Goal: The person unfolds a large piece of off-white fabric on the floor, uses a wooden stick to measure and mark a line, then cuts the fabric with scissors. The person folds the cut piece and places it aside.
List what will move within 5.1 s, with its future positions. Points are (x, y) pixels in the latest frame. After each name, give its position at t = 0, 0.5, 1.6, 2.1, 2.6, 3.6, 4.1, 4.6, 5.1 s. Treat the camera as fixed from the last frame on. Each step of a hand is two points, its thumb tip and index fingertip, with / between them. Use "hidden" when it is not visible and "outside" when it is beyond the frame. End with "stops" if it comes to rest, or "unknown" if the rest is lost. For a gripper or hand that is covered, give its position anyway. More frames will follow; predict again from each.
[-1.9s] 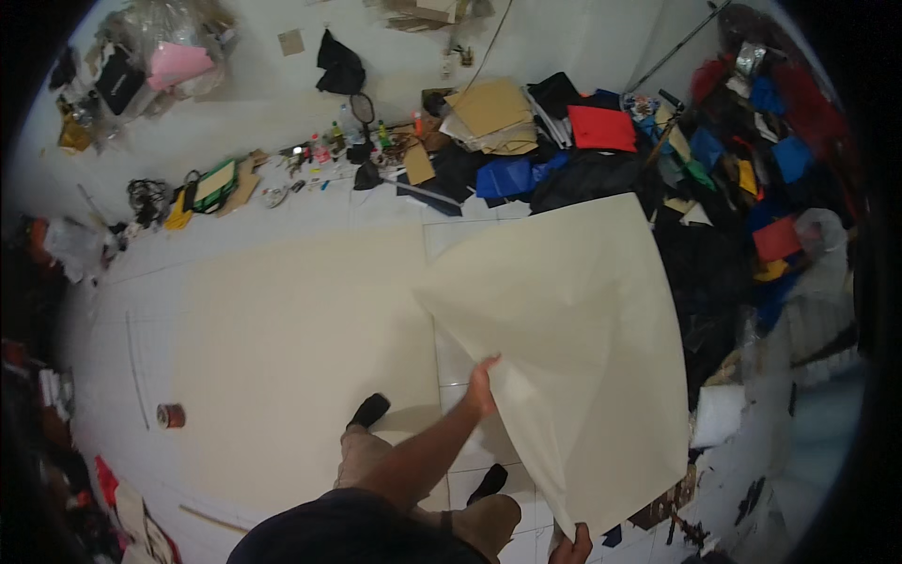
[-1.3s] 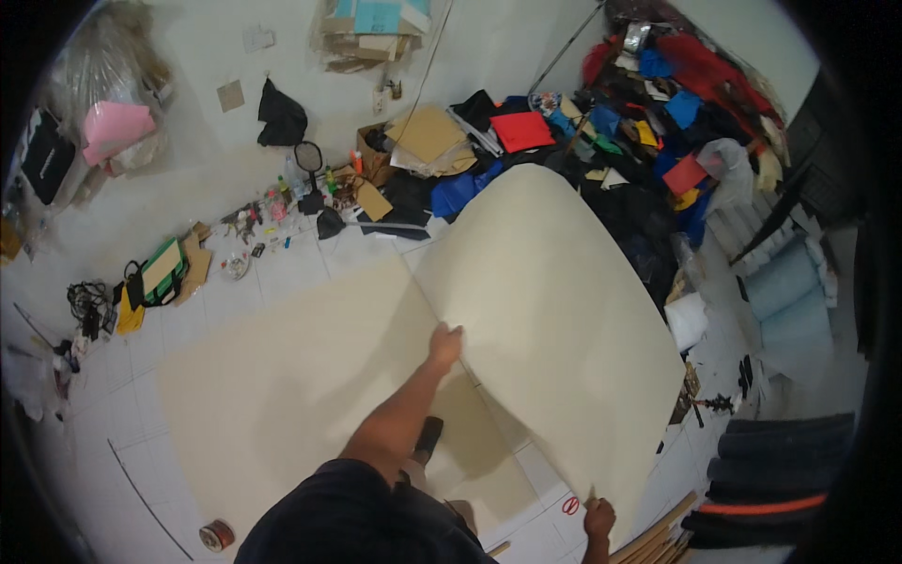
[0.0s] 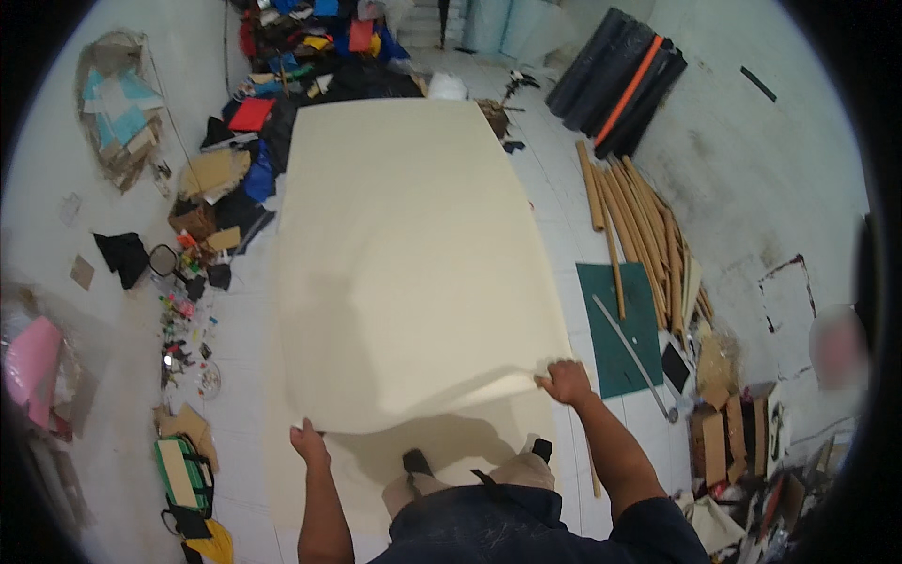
large off-white fabric sheet: (411, 268) (450, 349) (443, 430) (413, 415) (410, 415) (428, 434) (439, 428) (456, 446) (457, 448)
round glue tin: (481, 509) (481, 509) (481, 509) (481, 509) (481, 509) (478, 525) (467, 543) stops
left hand: (305, 418)/(307, 423) (328, 507)/(331, 513) (395, 534)/(395, 536) (351, 513)/(349, 510) (333, 512)/(318, 513) (377, 508)/(382, 508) (376, 509)/(377, 512) (376, 514)/(376, 522) (377, 519)/(373, 525)
right hand: (539, 380)/(553, 376) (574, 462)/(584, 454) (543, 507)/(542, 499) (543, 486)/(544, 478) (547, 486)/(545, 478) (479, 534)/(484, 527) (467, 553)/(472, 544) (489, 524)/(497, 523) (568, 496)/(572, 495)

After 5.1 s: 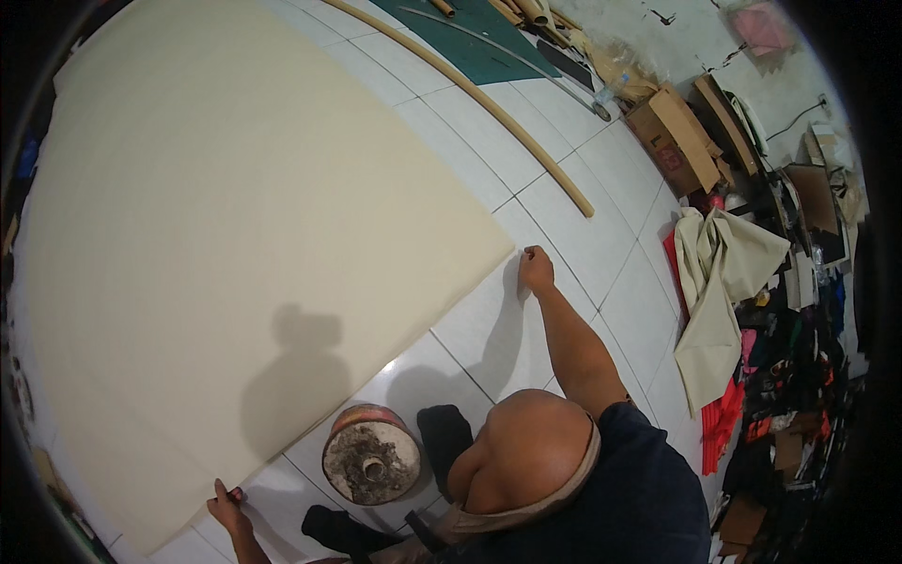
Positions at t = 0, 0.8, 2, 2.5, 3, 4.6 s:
large off-white fabric sheet: (240, 254) (224, 323) (219, 281) (166, 188) stops
round glue tin: (372, 455) (372, 455) (304, 381) (289, 372) stops
left hand: (213, 479)/(220, 495) (202, 503)/(212, 508) (208, 497)/(218, 509) (223, 446)/(216, 437) outside outside
right hand: (521, 253)/(526, 249) (506, 236)/(518, 226) (313, 395)/(316, 373) (374, 426)/(369, 360) (701, 388)/(703, 403) outside

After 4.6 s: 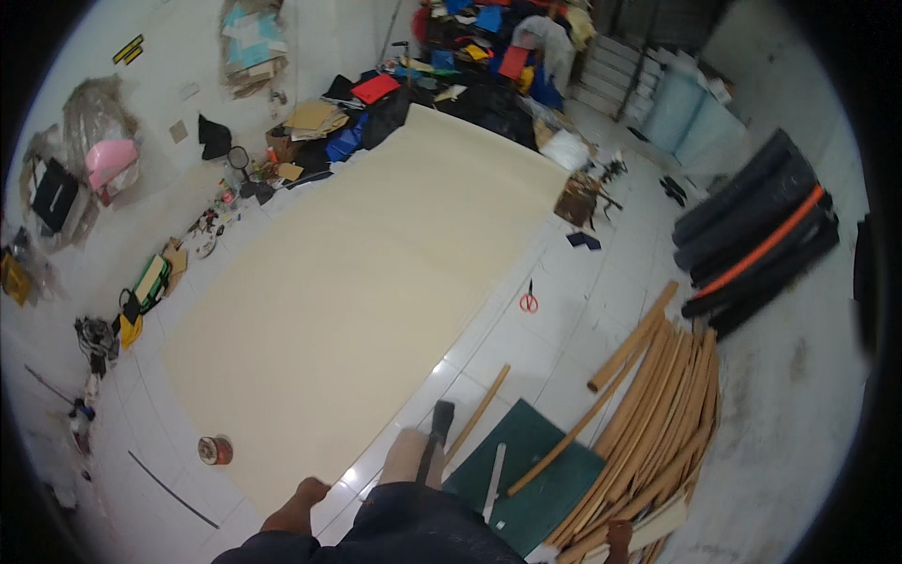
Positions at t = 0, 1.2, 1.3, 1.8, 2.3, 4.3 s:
long tan stick: (474, 419) (474, 419) (474, 419) (474, 419) (436, 466) (409, 256)
left hand: (318, 492)/(310, 496) (531, 313)/(522, 325) (550, 324)/(544, 335) (585, 411)/(590, 410) (451, 437)/(458, 448) (407, 377)/(392, 388)
right hand: (593, 524)/(598, 525) (559, 276)/(557, 278) (561, 270)/(559, 272) (541, 294)/(542, 297) (472, 317)/(469, 317) (470, 290)/(469, 280)

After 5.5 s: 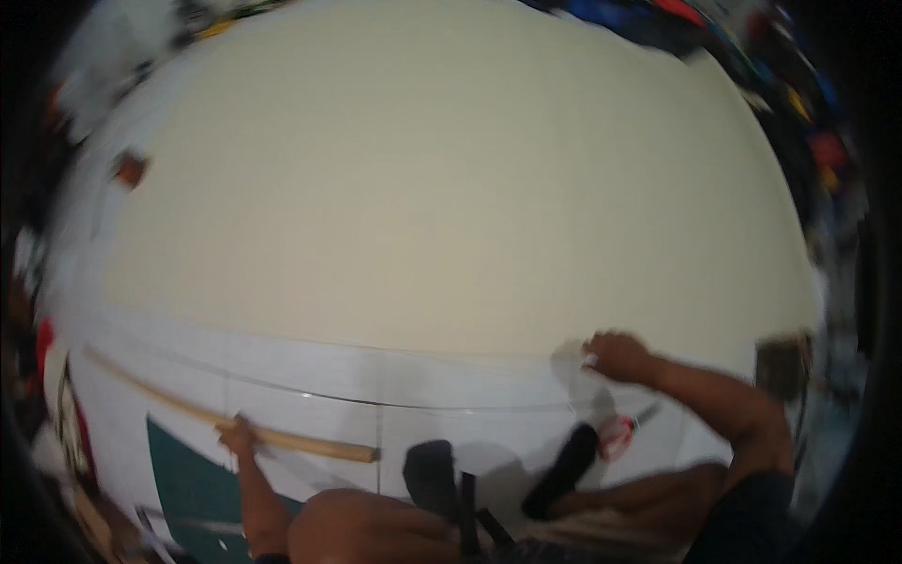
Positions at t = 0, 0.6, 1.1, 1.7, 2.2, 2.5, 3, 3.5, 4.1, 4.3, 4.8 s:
orange-handled scissors: (623, 433) (616, 427) (584, 407) (570, 400) (562, 394) (562, 390) (568, 346) (569, 296) (567, 223) (568, 214) (555, 152)
left hand: (238, 415)/(217, 425) (471, 330)/(475, 297) (545, 363)/(554, 351) (561, 360)/(563, 351) (559, 357)/(561, 354) (557, 358)/(559, 355) (557, 366)/(560, 354) (542, 384)/(556, 358) (545, 387)/(551, 366) (544, 387)/(553, 366) (551, 385)/(555, 368)
right hand: (579, 373)/(581, 356) (597, 440)/(609, 447) (576, 434)/(580, 429) (564, 408)/(560, 412) (557, 401)/(553, 410) (558, 396)/(554, 403) (570, 346)/(556, 358) (572, 295)/(563, 323) (568, 219)/(565, 255) (564, 207)/(566, 235) (554, 140)/(550, 171)

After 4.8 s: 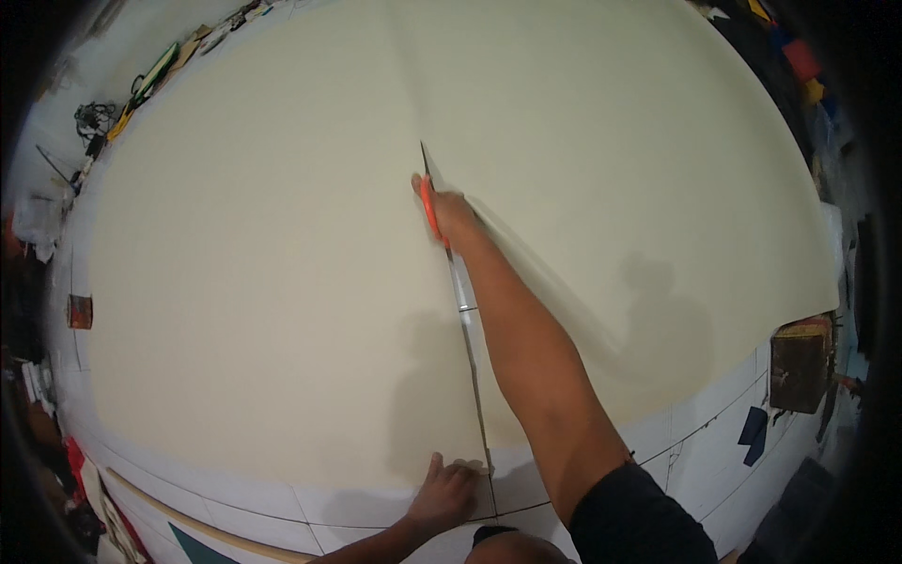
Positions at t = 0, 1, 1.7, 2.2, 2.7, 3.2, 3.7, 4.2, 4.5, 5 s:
orange-handled scissors: (428, 192) (415, 120) (395, 49) (399, 50) (385, 11) outside (465, 70) (522, 155) (547, 162) (645, 467)
left hand: (470, 498)/(473, 479) (420, 254)/(386, 231) (420, 257)/(386, 236) (377, 79)/(354, 69) (378, 93)/(355, 85) (379, 104)/(354, 96) (379, 96)/(357, 89) (359, 89)/(341, 81) (293, 240)/(283, 215) (186, 436)/(182, 423)
right hand: (416, 181)/(431, 220) (411, 138)/(421, 168) (389, 59)/(407, 83) (398, 63)/(409, 93) (384, 22)/(397, 42) (375, 3)/(387, 17) (472, 84)/(479, 85) (520, 187)/(539, 173) (532, 189)/(548, 185) (632, 466)/(644, 461)

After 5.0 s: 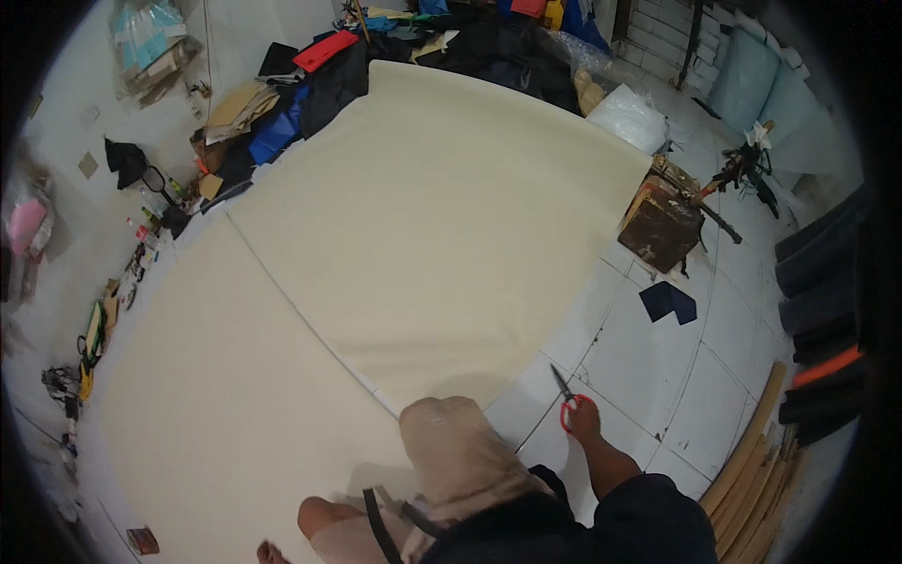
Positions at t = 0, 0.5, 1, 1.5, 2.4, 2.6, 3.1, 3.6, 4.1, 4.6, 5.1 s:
large off-white fabric sheet: (225, 409) (225, 409) (225, 409) (225, 409) (225, 409) (250, 450) stops
off-white fabric remnant: (437, 233) (437, 233) (487, 193) (489, 194) (493, 261) stops
left hand: (271, 546)/(266, 543) (403, 447)/(379, 439) (406, 450)/(376, 438) (392, 482)/(379, 459) (406, 450)/(390, 446) (405, 445)/(395, 447) (386, 456)/(384, 461) stops
right hand: (567, 406)/(575, 397) (465, 413)/(460, 400) (607, 240)/(607, 248) (587, 242)/(596, 227) (417, 462)/(431, 445) (413, 469)/(424, 448) (391, 476)/(404, 460) (405, 460)/(417, 447) (408, 464)/(422, 443) (405, 461)/(416, 451) (407, 468)/(416, 464)

